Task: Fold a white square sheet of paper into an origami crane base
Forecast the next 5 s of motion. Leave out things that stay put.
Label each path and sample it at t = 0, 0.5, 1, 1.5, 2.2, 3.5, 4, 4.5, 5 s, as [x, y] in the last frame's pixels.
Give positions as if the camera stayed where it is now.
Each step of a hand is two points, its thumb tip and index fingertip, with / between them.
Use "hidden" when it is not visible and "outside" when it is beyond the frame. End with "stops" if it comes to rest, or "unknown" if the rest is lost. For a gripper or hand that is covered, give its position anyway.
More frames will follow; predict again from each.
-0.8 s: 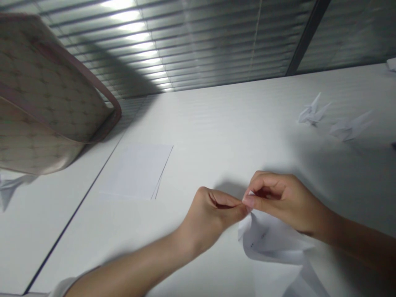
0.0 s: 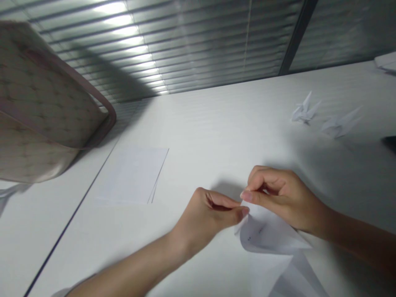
partly folded white origami paper: [277, 250] [282, 251] [281, 252] [288, 241] [249, 190] [241, 175] [241, 175] [243, 175] [245, 178]
left hand: [252, 211]/[249, 222] [255, 216]/[236, 236] [256, 220]/[224, 238] [263, 242]/[263, 208] [227, 213]/[231, 195] [231, 220]/[240, 203] [230, 225]/[243, 206] [231, 224]/[243, 205] [234, 229]/[247, 210]
right hand: [242, 195]/[254, 202] [243, 194]/[254, 201] [245, 194]/[257, 200] [256, 172]/[258, 179] [278, 212]/[257, 210] [249, 203]/[251, 172] [248, 203]/[251, 168] [248, 200]/[252, 168] [250, 198]/[259, 165]

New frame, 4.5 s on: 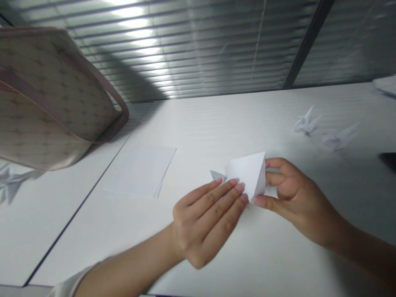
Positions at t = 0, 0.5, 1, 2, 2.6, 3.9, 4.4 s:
partly folded white origami paper: [247, 175] [249, 177] [251, 176] [269, 260] [252, 221] [253, 224] [269, 243]
left hand: [234, 217]/[246, 202] [238, 221]/[249, 206] [238, 214]/[250, 203] [255, 223]/[255, 221] [234, 200]/[234, 187] [239, 202]/[249, 185] [257, 245]/[260, 204]
right hand: [251, 198]/[255, 170] [252, 196]/[262, 167] [255, 195]/[252, 180] [253, 209]/[260, 218] [265, 197]/[257, 191] [265, 196]/[249, 180] [271, 221]/[252, 199]

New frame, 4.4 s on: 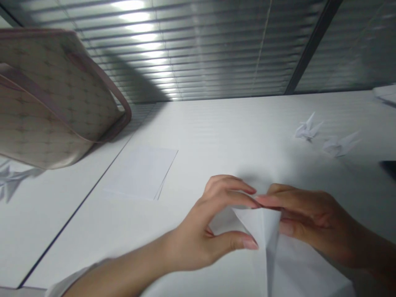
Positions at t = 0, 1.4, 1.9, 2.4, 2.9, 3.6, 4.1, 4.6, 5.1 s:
partly folded white origami paper: [272, 250] [268, 230] [271, 228] [268, 249] [267, 225] [276, 244] [266, 238] [250, 210] [239, 199]
left hand: [260, 252]/[263, 210] [243, 209]/[251, 214] [236, 207]/[249, 217] [267, 241]/[255, 235] [254, 221]/[270, 209] [268, 250]/[268, 206] [255, 238]/[267, 214] [240, 215]/[250, 221] [232, 204]/[240, 211]
right hand: [274, 227]/[256, 204] [260, 219]/[254, 205] [262, 208]/[256, 213] [263, 242]/[266, 248] [262, 209]/[261, 219] [260, 181]/[253, 185] [277, 244]/[265, 217] [272, 213]/[261, 214] [265, 202]/[262, 197]

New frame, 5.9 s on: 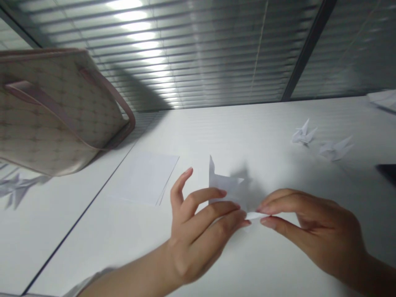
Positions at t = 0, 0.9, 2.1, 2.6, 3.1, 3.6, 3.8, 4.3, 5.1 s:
partly folded white origami paper: [230, 194] [229, 192] [247, 220] [246, 225] [248, 228] [251, 238] [251, 236] [253, 235] [242, 185]
left hand: [238, 217]/[243, 221] [238, 214]/[240, 219] [239, 209]/[232, 187] [239, 202]/[237, 210] [231, 194]/[232, 208] [248, 207]/[248, 218] [247, 205]/[249, 212] [244, 204]/[251, 202] [230, 188]/[244, 197]
right hand: [261, 218]/[265, 220] [270, 216]/[260, 225] [262, 202]/[258, 196] [260, 198]/[258, 201] [259, 194]/[257, 199] [255, 201]/[253, 204] [255, 201]/[254, 206] [262, 195]/[258, 204] [256, 205]/[257, 195]

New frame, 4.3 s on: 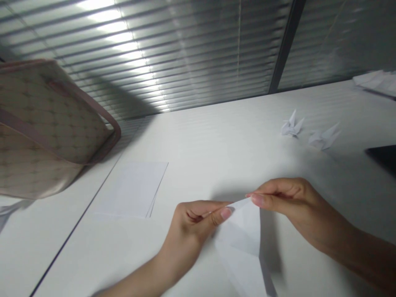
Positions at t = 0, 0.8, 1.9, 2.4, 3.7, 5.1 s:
partly folded white origami paper: [243, 243] [230, 189] [233, 183] [238, 191] [242, 201] [241, 201]
left hand: [233, 211]/[240, 207] [216, 195]/[233, 203] [216, 189]/[233, 191] [226, 204]/[229, 221] [235, 211]/[244, 219] [234, 213]/[234, 213]
right hand: [250, 199]/[248, 208] [245, 210]/[246, 199] [244, 195]/[250, 164] [245, 207]/[250, 173] [246, 199]/[252, 209] [244, 211]/[237, 212]

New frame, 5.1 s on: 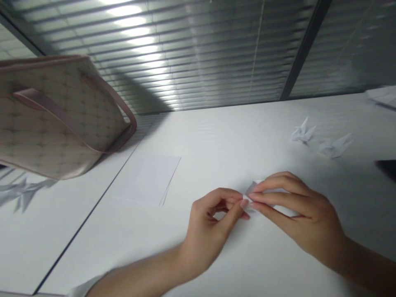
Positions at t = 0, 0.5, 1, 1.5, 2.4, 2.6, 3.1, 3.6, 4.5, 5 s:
partly folded white origami paper: [254, 194] [259, 203] [271, 180] [266, 172] [266, 178] [267, 176] [265, 175] [264, 183] [256, 189] [255, 188]
left hand: [246, 204]/[247, 203] [244, 207]/[248, 203] [245, 206]/[247, 202] [244, 208]/[247, 206] [250, 206]/[243, 198] [248, 205]/[238, 195] [243, 206]/[248, 207] [239, 200]/[241, 202] [243, 202]/[245, 206] [240, 196]/[236, 190]

